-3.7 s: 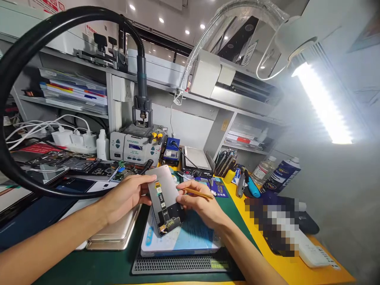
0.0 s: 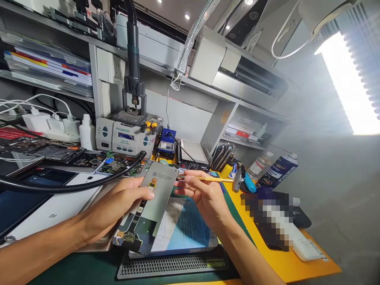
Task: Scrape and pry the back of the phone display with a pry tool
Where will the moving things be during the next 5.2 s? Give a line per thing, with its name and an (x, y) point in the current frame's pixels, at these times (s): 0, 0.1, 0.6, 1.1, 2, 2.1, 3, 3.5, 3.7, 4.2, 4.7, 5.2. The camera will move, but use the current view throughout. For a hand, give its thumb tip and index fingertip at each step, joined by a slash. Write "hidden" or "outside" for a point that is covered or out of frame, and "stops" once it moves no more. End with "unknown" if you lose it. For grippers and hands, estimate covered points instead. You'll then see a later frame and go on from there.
phone display panel with silver back: (147, 207) (147, 207) (146, 208) (147, 207) (147, 209) (147, 208) (147, 209) (147, 209) (147, 208) (147, 209) (152, 217) (152, 218)
left hand: (161, 194)/(158, 195) (160, 194)/(158, 194) (159, 193)/(153, 195) (163, 196)/(157, 196) (163, 197)/(160, 195) (163, 198)/(161, 194) (165, 198)/(163, 192) (166, 194)/(163, 194) (167, 194)/(162, 194) (165, 197)/(166, 193) (168, 208)/(164, 204) (165, 214)/(164, 207)

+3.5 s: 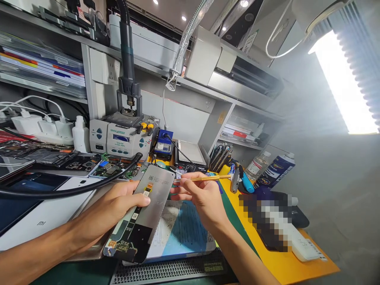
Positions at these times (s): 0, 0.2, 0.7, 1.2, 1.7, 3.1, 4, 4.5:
phone display panel with silver back: (141, 213) (141, 212) (141, 213) (147, 221) (148, 223) (147, 217) stops
left hand: (161, 197)/(159, 197) (162, 197)/(157, 197) (160, 200)/(162, 196) (164, 212)/(160, 207) (160, 218)/(160, 210) (162, 211)/(161, 200) stops
right hand: (176, 176)/(181, 179) (175, 176)/(182, 179) (174, 176)/(181, 179) (174, 178)/(179, 179) (175, 182)/(179, 180) (178, 181)/(182, 178) (178, 181)/(184, 179) (182, 184)/(184, 180)

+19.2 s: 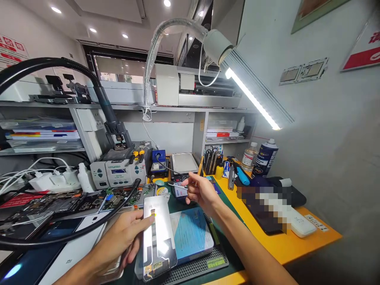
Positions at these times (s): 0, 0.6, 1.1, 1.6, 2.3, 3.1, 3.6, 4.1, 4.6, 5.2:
phone display panel with silver back: (158, 236) (158, 236) (161, 238) (166, 239) (164, 239) (165, 240) (163, 238) stops
gold-handled pry tool: (199, 170) (191, 180) (184, 187) (183, 191) (183, 199) (182, 205) stops
left hand: (157, 213)/(153, 230) (156, 212)/(141, 224) (153, 237)/(166, 232) (154, 244)/(167, 229) (155, 240)/(167, 230) (151, 242)/(168, 225) (154, 237)/(168, 227) stops
right hand: (182, 164)/(183, 185) (178, 169)/(178, 185) (167, 185)/(172, 201) (162, 195)/(174, 206) (166, 221)/(180, 218) (161, 223)/(181, 227) stops

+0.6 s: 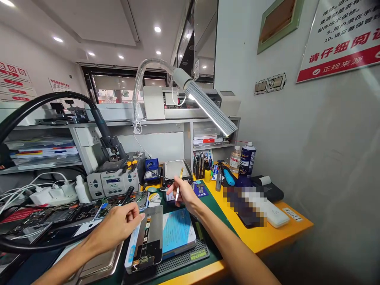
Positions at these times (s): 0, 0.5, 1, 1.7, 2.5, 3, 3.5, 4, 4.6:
phone display panel with silver back: (148, 237) (151, 239) (156, 240) (152, 237) (153, 238) (151, 236) stops
gold-handled pry tool: (179, 184) (173, 191) (170, 194) (169, 200) (169, 206) stops
left hand: (146, 215)/(132, 226) (144, 238)/(156, 233) (145, 245)/(157, 230) (145, 238)/(155, 230) (141, 242)/(157, 225) (143, 236)/(156, 226) stops
right hand: (167, 174)/(167, 189) (157, 190)/(162, 204) (150, 198)/(163, 209) (152, 219)/(167, 217) (148, 222)/(167, 225) stops

